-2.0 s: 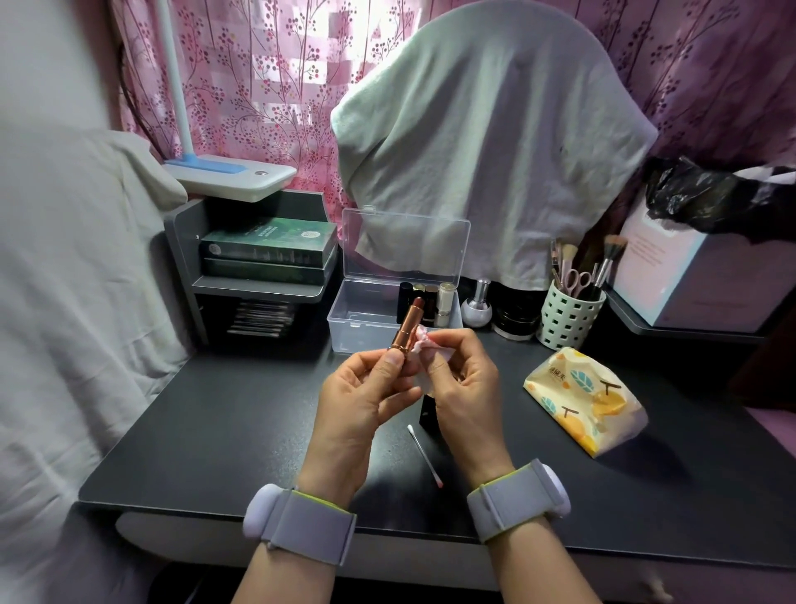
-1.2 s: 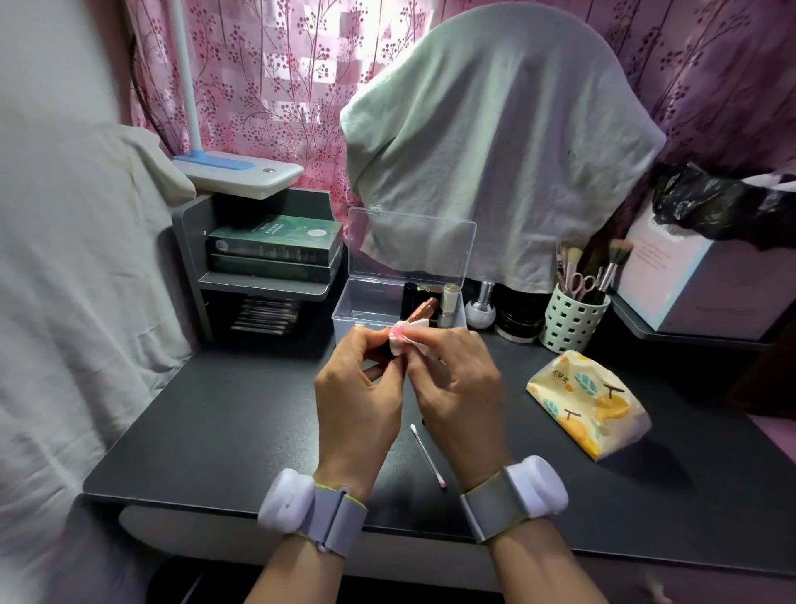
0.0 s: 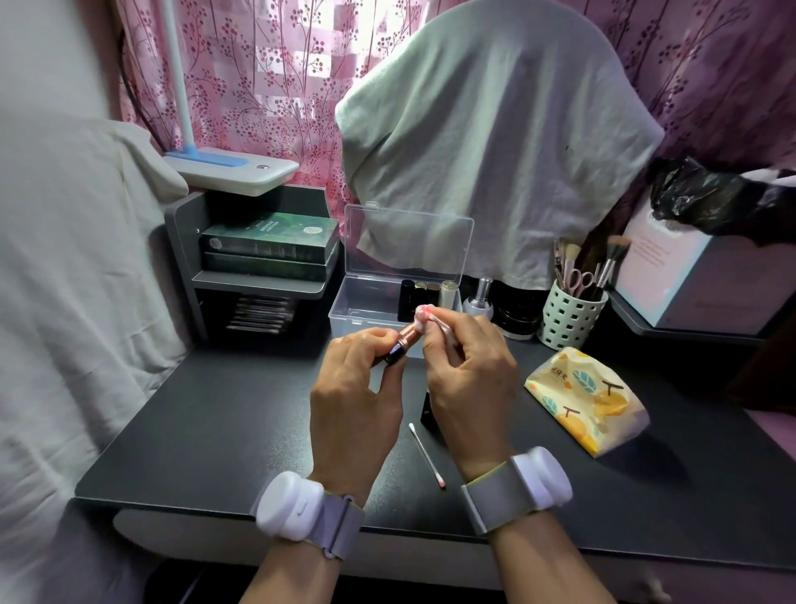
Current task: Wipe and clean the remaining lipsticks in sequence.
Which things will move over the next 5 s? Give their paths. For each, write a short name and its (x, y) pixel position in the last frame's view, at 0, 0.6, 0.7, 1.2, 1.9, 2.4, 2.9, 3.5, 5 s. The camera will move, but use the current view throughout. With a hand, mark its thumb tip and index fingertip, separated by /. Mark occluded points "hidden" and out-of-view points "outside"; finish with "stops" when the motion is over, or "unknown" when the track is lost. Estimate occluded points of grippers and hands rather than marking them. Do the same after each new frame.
rose-gold lipstick with black base: (404, 341) (394, 344) (399, 340) (393, 350) (404, 325) (406, 322) (413, 327) (425, 331) (407, 338)
stained white tissue: (432, 321) (415, 324) (422, 317) (408, 337) (417, 333) (418, 345) (431, 359) (474, 383) hidden
left hand: (398, 356)/(392, 342) (390, 355)/(388, 339) (392, 355)/(387, 342) (391, 361)/(387, 342) (405, 351)/(384, 338) (390, 344)/(398, 352) (394, 347)/(413, 361) (407, 345)/(425, 366) (393, 353)/(407, 366)
right hand: (431, 320)/(426, 306) (413, 325)/(407, 314) (419, 320)/(415, 310) (402, 340)/(399, 329) (415, 342)/(414, 337) (413, 348)/(411, 346) (422, 347)/(413, 342) (460, 343)/(464, 358) (421, 439)/(436, 441)

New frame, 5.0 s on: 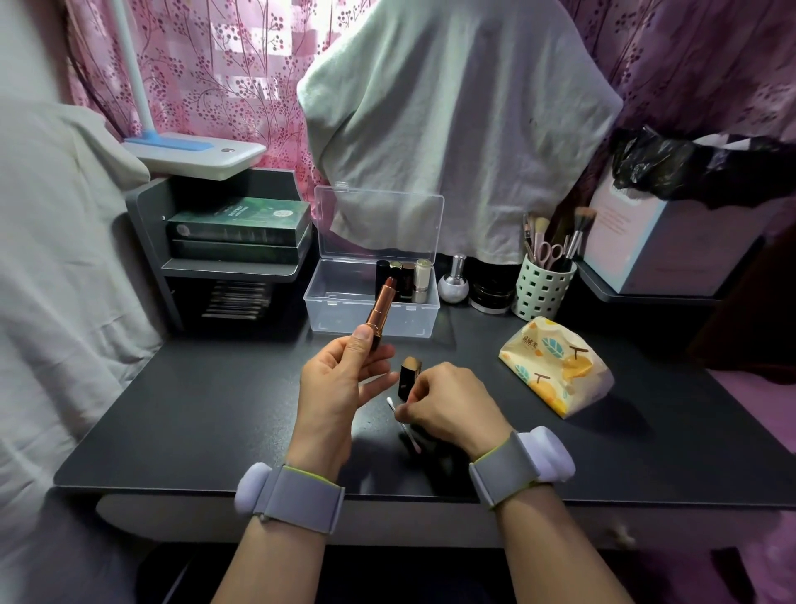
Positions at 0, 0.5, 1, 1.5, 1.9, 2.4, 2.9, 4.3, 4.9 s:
rose-gold lipstick with black base: (379, 314) (371, 313) (344, 306) (337, 313) (336, 333) (345, 347) (349, 350) (351, 342) (353, 342)
cotton swab: (403, 423) (399, 426) (373, 370) (396, 326) (404, 314) (378, 306) (367, 311) (394, 323) (394, 328)
left hand: (365, 328)/(381, 341) (358, 330)/(372, 340) (331, 326)/(346, 332) (309, 327)/(334, 329) (301, 337)/(332, 342) (313, 343)/(341, 357) (318, 342)/(348, 360) (323, 344)/(355, 349) (325, 344)/(353, 351)
right hand: (399, 411)/(413, 412) (398, 419)/(412, 415) (381, 376)/(382, 375) (394, 327)/(395, 330) (405, 310)/(403, 312) (385, 301)/(375, 303) (374, 309)/(361, 312) (396, 322)/(390, 323) (400, 325)/(394, 326)

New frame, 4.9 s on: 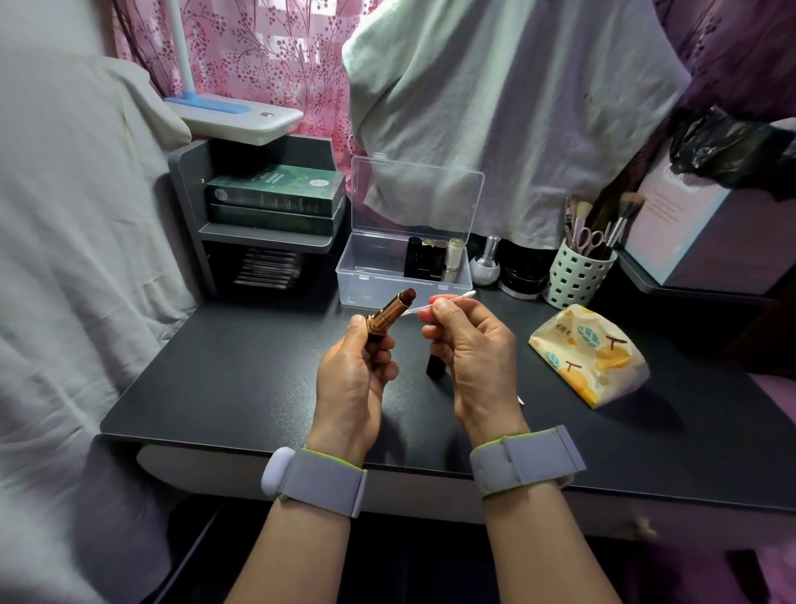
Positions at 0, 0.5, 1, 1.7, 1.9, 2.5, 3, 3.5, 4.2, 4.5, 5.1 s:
rose-gold lipstick with black base: (387, 316) (386, 311) (390, 313) (389, 306) (389, 300) (389, 291) (383, 293) (382, 307) (387, 326) stops
cotton swab: (435, 304) (431, 304) (417, 295) (406, 291) (407, 295) (420, 296) (427, 294) (425, 290) (408, 289) (404, 291) (430, 286)
right hand: (436, 303)/(431, 303) (435, 301)/(430, 307) (423, 291)/(417, 295) (409, 289)/(405, 294) (409, 295)/(403, 299) (425, 293)/(418, 297) (430, 291)/(423, 295) (424, 290)/(417, 293) (414, 286)/(401, 288) (408, 288)/(394, 293) (434, 284)/(422, 286)

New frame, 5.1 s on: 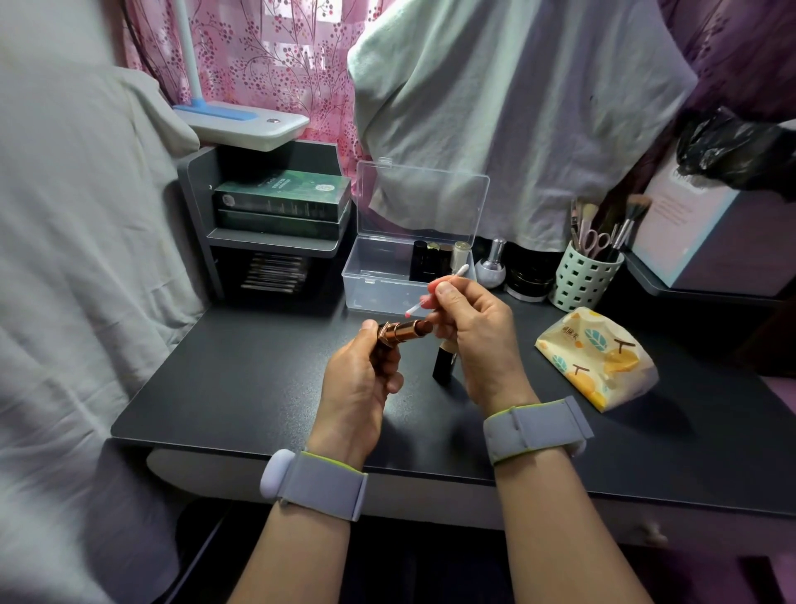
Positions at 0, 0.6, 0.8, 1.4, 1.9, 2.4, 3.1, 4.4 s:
rose-gold lipstick with black base: (398, 333) (397, 328) (394, 324) (383, 317) (385, 314) (386, 313) (398, 319) (398, 315)
cotton swab: (437, 290) (445, 307) (438, 316) (403, 361) (404, 382) (405, 399) stops
left hand: (373, 321)/(394, 337) (366, 327)/(394, 338) (363, 327)/(387, 338) (351, 328)/(375, 332) (357, 326)/(378, 331) (360, 327)/(379, 332) (374, 330)/(391, 334) (399, 333)/(390, 324)
right hand: (440, 288)/(428, 290) (446, 301)/(442, 307) (441, 311)/(434, 314) (400, 350)/(402, 360) (403, 375)/(405, 378) (401, 360)/(401, 370) (406, 312)/(406, 317) (407, 306)/(401, 314)

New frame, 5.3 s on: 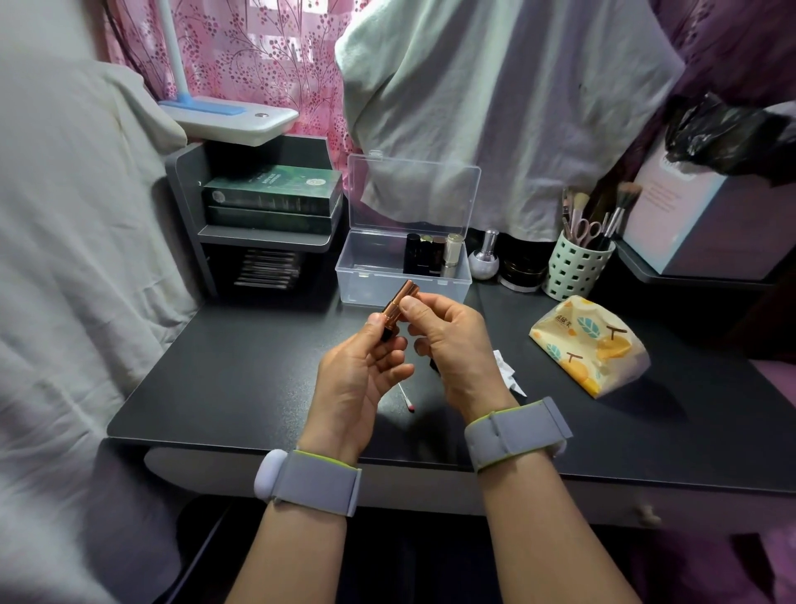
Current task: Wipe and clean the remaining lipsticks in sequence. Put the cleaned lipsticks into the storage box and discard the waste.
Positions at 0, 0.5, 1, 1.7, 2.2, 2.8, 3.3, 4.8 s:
rose-gold lipstick with black base: (396, 308) (407, 309) (406, 314) (397, 313) (397, 317) (392, 317) (387, 314) (381, 243)
black lipstick cap: (434, 364) (434, 364) (445, 350) (448, 304) (440, 289) (415, 297) (405, 301) (393, 224)
left hand: (380, 314)/(402, 327) (394, 318)/(406, 327) (396, 322)/(405, 328) (387, 325)/(394, 328) (387, 327)/(394, 330) (387, 319)/(393, 324) (387, 315)/(392, 320) (361, 261)/(373, 268)
right hand: (405, 303)/(400, 301) (461, 303)/(463, 299) (426, 344)/(444, 327) (462, 291)/(464, 292) (458, 277)/(460, 278) (432, 282)/(430, 283) (420, 286)/(420, 288) (406, 216)/(407, 214)

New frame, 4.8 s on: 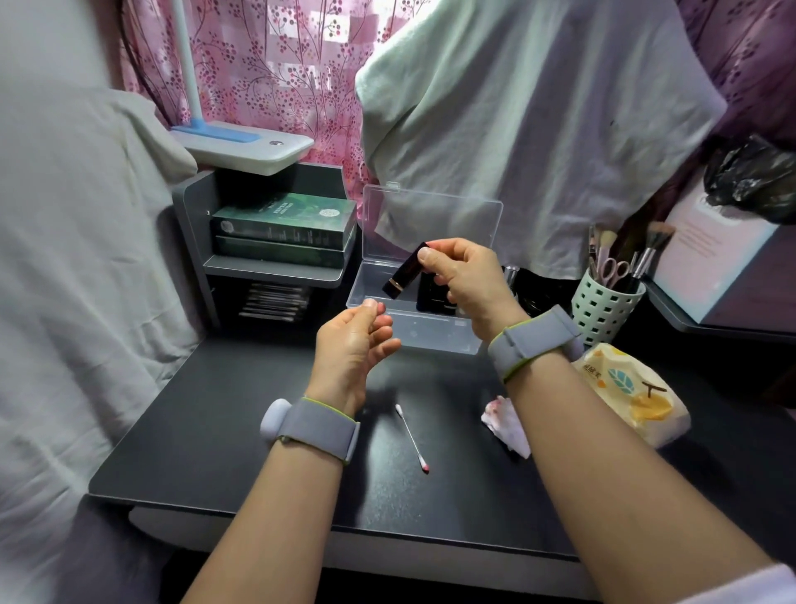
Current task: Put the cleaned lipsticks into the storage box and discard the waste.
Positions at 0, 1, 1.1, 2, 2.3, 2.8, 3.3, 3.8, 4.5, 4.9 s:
rose-gold lipstick with black base: (397, 283) (410, 285) (411, 287) (412, 298) stops
black lipstick cap: (410, 265) (411, 271) (412, 276) (414, 283) stops
left hand: (374, 300)/(386, 308) (389, 312)/(402, 318) (390, 314)/(403, 319) (388, 318)/(399, 323) (390, 321)/(401, 326) (411, 349)/(406, 351) (422, 380)/(414, 385) (423, 403)/(401, 413) (419, 421)/(394, 424) (408, 416)/(397, 429)
right hand: (424, 254)/(424, 251) (410, 262)/(411, 254) (410, 263)/(411, 255) (415, 272)/(419, 262) (421, 268)/(422, 258) (435, 291)/(435, 292) (452, 318)/(455, 315) (481, 357)/(494, 364) (487, 411)/(513, 410) (490, 412)/(505, 422)

